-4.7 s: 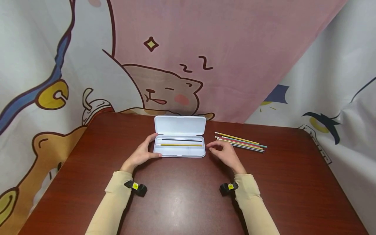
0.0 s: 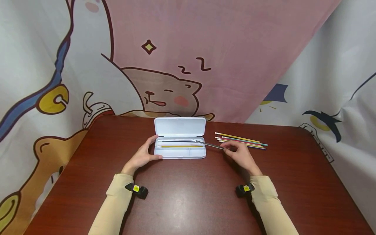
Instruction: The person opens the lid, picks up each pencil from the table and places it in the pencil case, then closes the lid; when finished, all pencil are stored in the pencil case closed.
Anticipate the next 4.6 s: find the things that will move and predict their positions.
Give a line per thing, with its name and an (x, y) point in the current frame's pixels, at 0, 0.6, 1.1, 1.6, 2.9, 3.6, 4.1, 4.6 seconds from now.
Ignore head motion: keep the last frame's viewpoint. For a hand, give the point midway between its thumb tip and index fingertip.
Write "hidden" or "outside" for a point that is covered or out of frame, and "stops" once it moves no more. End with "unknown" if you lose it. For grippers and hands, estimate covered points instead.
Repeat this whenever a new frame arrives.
black striped pencil: (215, 146) (205, 144) (191, 144) (181, 145) stops
right hand: (227, 148) (217, 145) (203, 146) (195, 144) (205, 144) (220, 147) (234, 147) (245, 147)

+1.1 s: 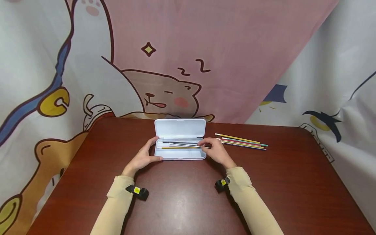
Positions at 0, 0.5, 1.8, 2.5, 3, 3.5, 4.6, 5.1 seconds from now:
black striped pencil: (192, 145) (181, 146) stops
right hand: (204, 146) (195, 145) (206, 145) (220, 147) (234, 148) (245, 148) (256, 151) (252, 153)

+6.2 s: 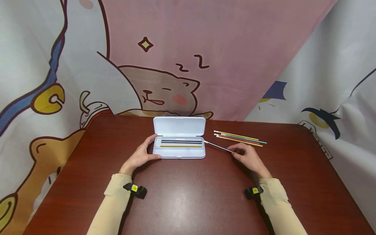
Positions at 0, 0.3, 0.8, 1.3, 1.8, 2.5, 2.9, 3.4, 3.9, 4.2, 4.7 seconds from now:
dark blue striped pencil: (225, 149) (218, 148) (197, 145) (180, 143) stops
right hand: (235, 151) (228, 151) (210, 146) (191, 144) (192, 142) (209, 143) (218, 143) (232, 143) (244, 140) (249, 141) (254, 144)

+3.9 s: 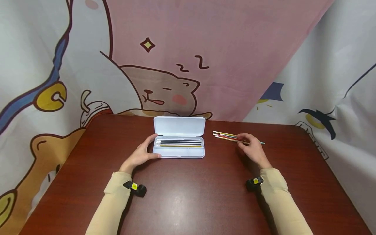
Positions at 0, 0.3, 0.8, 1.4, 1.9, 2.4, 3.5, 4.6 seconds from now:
yellow striped pencil: (237, 141) (237, 141) (238, 142) (239, 144) (236, 145) (233, 145) (219, 147) (198, 143)
right hand: (242, 140) (247, 140) (252, 143) (252, 146) (250, 149) (246, 148) (232, 149) (211, 145)

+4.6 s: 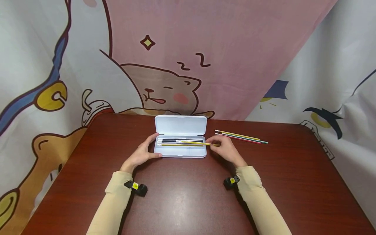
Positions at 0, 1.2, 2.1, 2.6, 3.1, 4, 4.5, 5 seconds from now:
yellow striped pencil: (200, 143) (180, 143) stops
right hand: (212, 145) (192, 142) (199, 141) (208, 143) (220, 144) (241, 140) (249, 138) (250, 142)

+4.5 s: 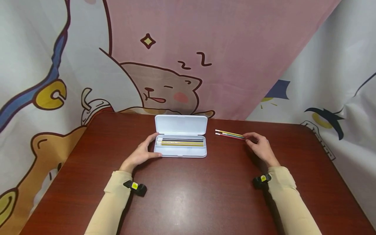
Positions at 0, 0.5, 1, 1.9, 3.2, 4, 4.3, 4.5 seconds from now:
red striped pencil: (238, 138) (238, 142) (238, 144) (229, 142) (197, 142) (181, 140) stops
right hand: (250, 138) (250, 142) (248, 146) (239, 145) (209, 143) (193, 140) (191, 140) (189, 140)

